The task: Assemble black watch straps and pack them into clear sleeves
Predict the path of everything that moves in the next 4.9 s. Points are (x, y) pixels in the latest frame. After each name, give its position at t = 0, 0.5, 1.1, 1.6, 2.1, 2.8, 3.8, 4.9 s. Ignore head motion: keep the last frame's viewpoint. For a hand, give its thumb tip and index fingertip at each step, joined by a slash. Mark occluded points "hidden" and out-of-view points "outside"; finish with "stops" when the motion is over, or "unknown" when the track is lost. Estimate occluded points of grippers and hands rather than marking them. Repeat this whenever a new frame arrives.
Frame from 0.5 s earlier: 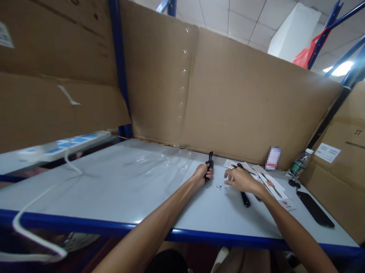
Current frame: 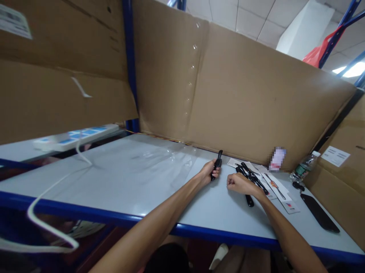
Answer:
black wristwatch: (218, 163) (226, 168) (229, 174) (227, 174) stops
small silvery-white piece: (230, 174) (237, 165) (232, 169) hidden hidden hidden hidden hidden
left hand: (218, 160)/(217, 163) (225, 170)/(224, 169) (230, 176)/(227, 176) (229, 177)/(228, 176) (228, 176)/(228, 176) (228, 176)/(229, 176) (230, 173)/(226, 175) (233, 170)/(227, 176)
right hand: (230, 186)/(229, 188) (234, 165)/(236, 164) (230, 172)/(230, 169) (229, 172)/(226, 170) (229, 172)/(224, 171) (228, 171)/(225, 172) (229, 170)/(226, 173) (229, 169)/(228, 172)

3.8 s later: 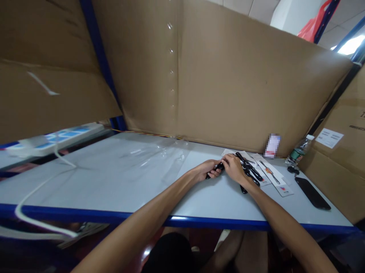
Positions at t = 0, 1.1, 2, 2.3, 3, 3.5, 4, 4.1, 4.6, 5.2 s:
left hand: (224, 163)/(220, 166) (226, 160)/(221, 166) (224, 160)/(220, 166) (223, 160)/(219, 166) (224, 158)/(221, 166) (225, 158)/(221, 166) (225, 161)/(222, 167) (225, 161)/(222, 167) (227, 167)/(222, 166) (221, 171)/(220, 167)

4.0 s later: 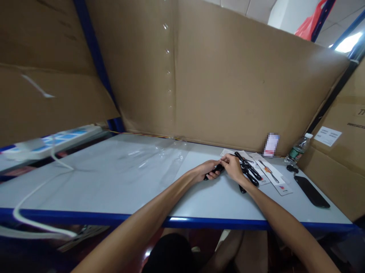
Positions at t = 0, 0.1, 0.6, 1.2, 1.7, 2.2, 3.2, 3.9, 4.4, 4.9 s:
left hand: (223, 160)/(221, 167) (224, 161)/(221, 167) (226, 166)/(221, 166) (220, 171)/(218, 167) stops

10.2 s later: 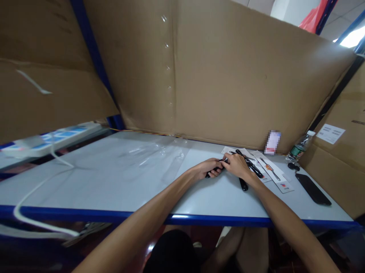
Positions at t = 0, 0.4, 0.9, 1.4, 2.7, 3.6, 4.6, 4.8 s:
left hand: (223, 169)/(221, 166) (223, 170)/(222, 166) (223, 167)/(222, 165) (222, 157)/(222, 164) (220, 154)/(221, 163) (220, 154)/(221, 162) (222, 153)/(221, 161) (222, 152)/(222, 160)

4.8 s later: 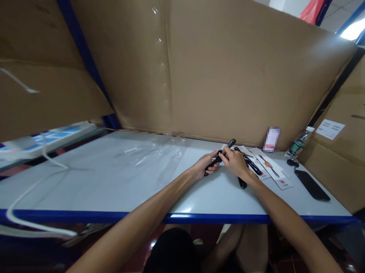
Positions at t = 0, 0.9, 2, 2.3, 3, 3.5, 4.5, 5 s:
right hand: (220, 154)/(221, 154) (220, 147)/(220, 159) (220, 154)/(221, 157) (225, 149)/(223, 152) (221, 155)/(217, 150) (219, 155)/(220, 151) (220, 155)/(219, 148) (225, 152)/(222, 147)

